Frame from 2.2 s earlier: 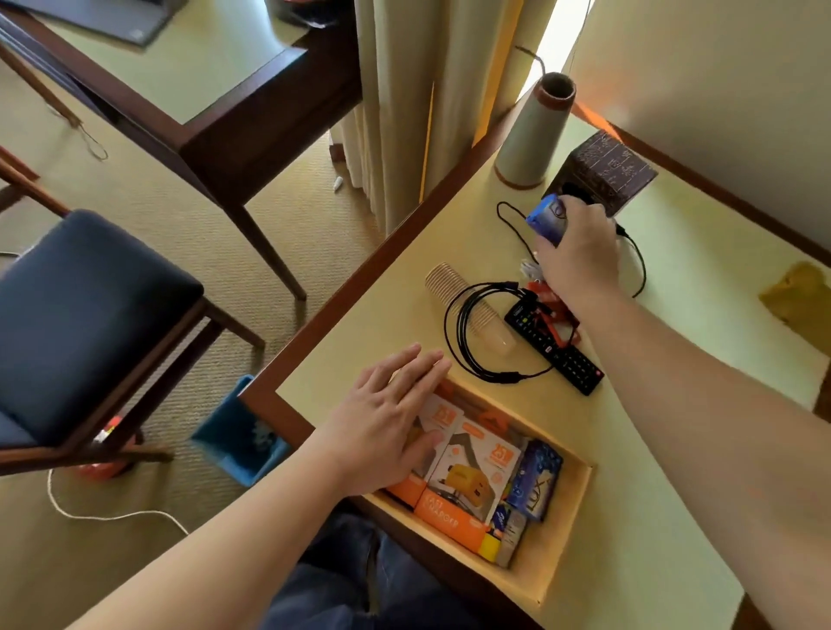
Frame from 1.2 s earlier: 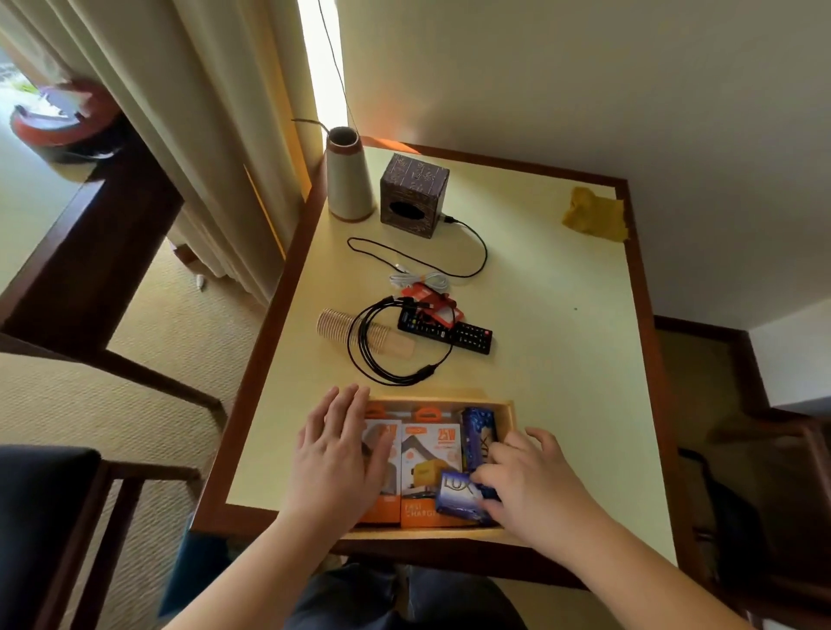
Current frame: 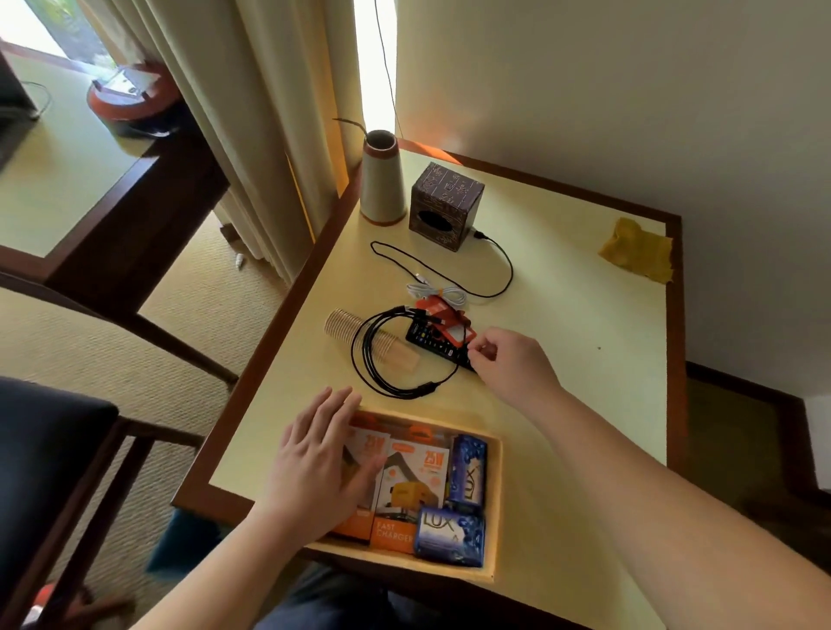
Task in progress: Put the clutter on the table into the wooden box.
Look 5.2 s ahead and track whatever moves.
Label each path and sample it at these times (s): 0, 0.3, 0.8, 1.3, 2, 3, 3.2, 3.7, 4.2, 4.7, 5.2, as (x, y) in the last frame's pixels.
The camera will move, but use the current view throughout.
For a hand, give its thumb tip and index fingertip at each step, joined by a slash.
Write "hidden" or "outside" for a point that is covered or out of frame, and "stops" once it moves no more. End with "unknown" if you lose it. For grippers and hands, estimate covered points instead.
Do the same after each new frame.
bundled white cable: (438, 294) (438, 294) (431, 291) (477, 362) (469, 485) (465, 515) stops
red visitor badge with lanyard: (445, 318) (445, 318) (445, 318) (445, 318) (445, 318) (436, 318) (455, 309) (569, 230) (710, 173) outside hidden
left hand: (383, 451)/(359, 390) (381, 449)/(359, 391) (382, 452)/(358, 390) (380, 448)/(361, 390) (377, 450)/(357, 395) (376, 448)/(359, 392) (376, 446)/(359, 391) (388, 416)/(366, 351) (510, 77)/(541, 126) (385, 378)/(455, 325) unknown
right hand: (473, 352)/(471, 356) (447, 303)/(444, 297) (444, 299)/(450, 286) (485, 379)/(492, 379) (459, 524)/(474, 515) (454, 319)/(460, 327) (466, 291)/(469, 294) (629, 164)/(617, 181) outside/(830, 109) outside unknown

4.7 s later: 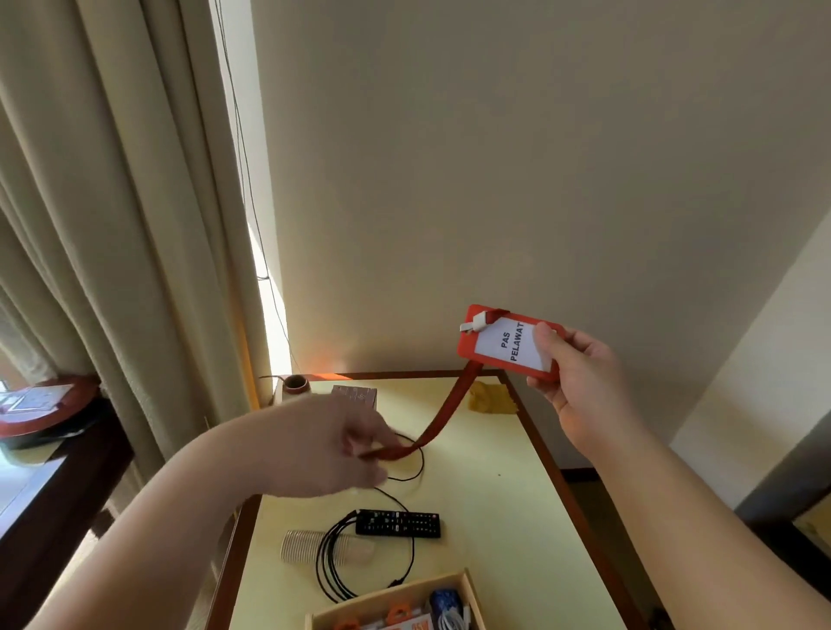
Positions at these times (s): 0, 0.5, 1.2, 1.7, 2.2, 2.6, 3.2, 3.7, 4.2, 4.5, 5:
red visitor badge with lanyard: (510, 343) (494, 305) (502, 328) (489, 365) (478, 364) (471, 355) (444, 372) (447, 380) (448, 367) (445, 349) (461, 298)
left hand: (396, 475)/(411, 448) (464, 320)/(481, 302) (435, 278)/(455, 273) (463, 295)/(459, 310) (458, 314)/(459, 313) (450, 339)/(433, 339) (411, 277)/(420, 310) (407, 344)/(433, 368) (414, 303)/(417, 293) (406, 356)/(400, 337) (444, 395)/(446, 391)
right hand: (539, 328)/(538, 332) (521, 275)/(512, 281) (548, 292)/(527, 300) (520, 322)/(500, 332) (508, 328)/(495, 337) (496, 323)/(488, 332) (473, 344)/(466, 346) (479, 348)/(458, 351) (476, 351)/(452, 358) (487, 323)/(469, 324) (493, 279)/(487, 275)

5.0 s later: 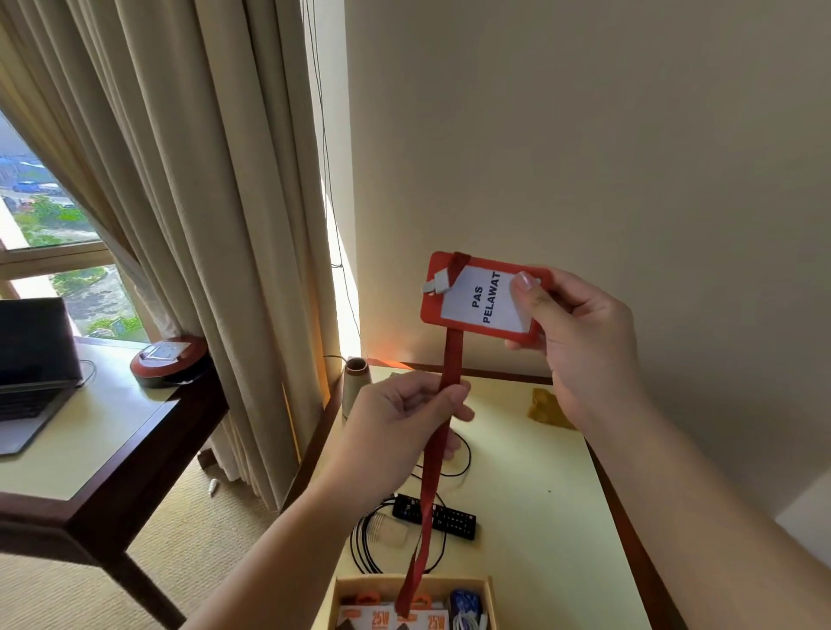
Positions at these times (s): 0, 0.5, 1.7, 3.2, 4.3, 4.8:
red visitor badge with lanyard: (487, 299) (455, 383) (500, 341) (397, 569) outside outside
black remote control: (436, 517) (436, 517) (436, 517) (436, 517) (413, 507) (429, 517)
left hand: (455, 395)/(462, 392) (437, 282)/(445, 304) (470, 419)/(490, 456) (333, 540)/(373, 562) outside outside/(390, 621)
right hand: (522, 282)/(517, 277) (480, 358)/(472, 354) (529, 318)/(529, 318) (421, 545)/(418, 553) (422, 518)/(417, 506) (455, 544)/(458, 517)

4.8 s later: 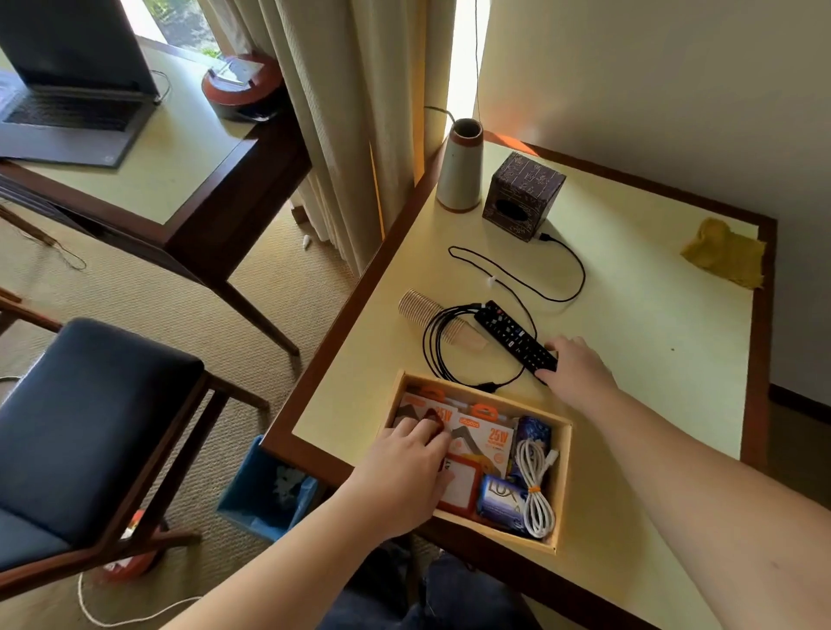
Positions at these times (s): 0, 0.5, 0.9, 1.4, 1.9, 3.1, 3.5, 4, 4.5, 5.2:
black remote control: (517, 339) (551, 345) (559, 393) (469, 406) (463, 401) (467, 407) stops
stack of small paper cups: (441, 321) (441, 321) (441, 321) (441, 321) (441, 321) (441, 308) (474, 329) (508, 437) (458, 440) (450, 434)
left hand: (456, 466)/(454, 424) (471, 460)/(448, 433) (472, 458)/(454, 453) (464, 459)/(453, 431) (467, 454)/(454, 389) (450, 458)/(444, 417) (450, 476)/(445, 444) (454, 453)/(436, 389) (422, 435)/(421, 422) (421, 420)/(427, 390)
right hand: (537, 371)/(548, 346) (578, 361)/(574, 349) (599, 424)/(591, 398) (505, 432)/(499, 400) (509, 439)/(514, 427) (462, 346)/(477, 317) (493, 342)/(503, 321) (574, 454)/(574, 430) (498, 460)/(500, 432) (504, 385)/(476, 370)

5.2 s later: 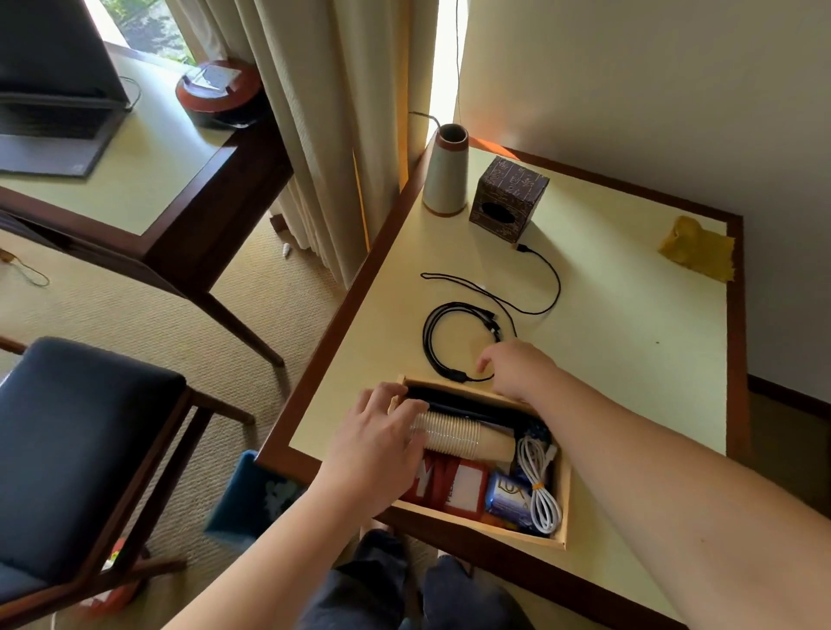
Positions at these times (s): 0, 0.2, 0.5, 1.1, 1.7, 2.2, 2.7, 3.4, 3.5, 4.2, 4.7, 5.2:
black multi-head USB cable: (464, 338) (459, 335) (498, 282) outside hidden hidden hidden hidden hidden hidden hidden hidden
left hand: (427, 424)/(430, 393) (434, 405)/(435, 371) (502, 282)/(487, 214) outside outside unknown
right hand: (502, 385)/(474, 371) (474, 380)/(478, 377) (499, 263)/(500, 265) outside unknown

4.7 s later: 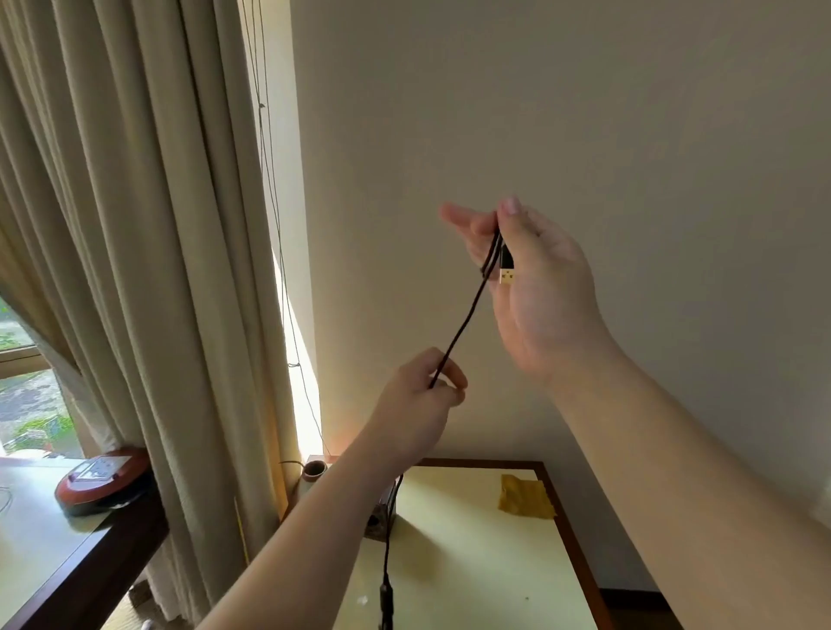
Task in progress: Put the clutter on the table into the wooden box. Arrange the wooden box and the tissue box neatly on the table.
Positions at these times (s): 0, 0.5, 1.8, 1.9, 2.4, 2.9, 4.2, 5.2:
black multi-head USB cable: (488, 266) (475, 363) (428, 489) (455, 505) outside outside outside outside
open wooden box: outside outside outside outside outside outside outside (368, 609)
left hand: (453, 396)/(459, 390) (415, 363)/(425, 360) (454, 455)/(475, 498) (415, 464)/(462, 498) (430, 608)/(446, 628) outside outside (356, 596)/(361, 585)
right hand: (502, 207)/(473, 238) (467, 318)/(481, 355) (461, 452)/(449, 510) (467, 473)/(443, 547) (424, 587)/(435, 628) outside outside (460, 629)/(464, 597)

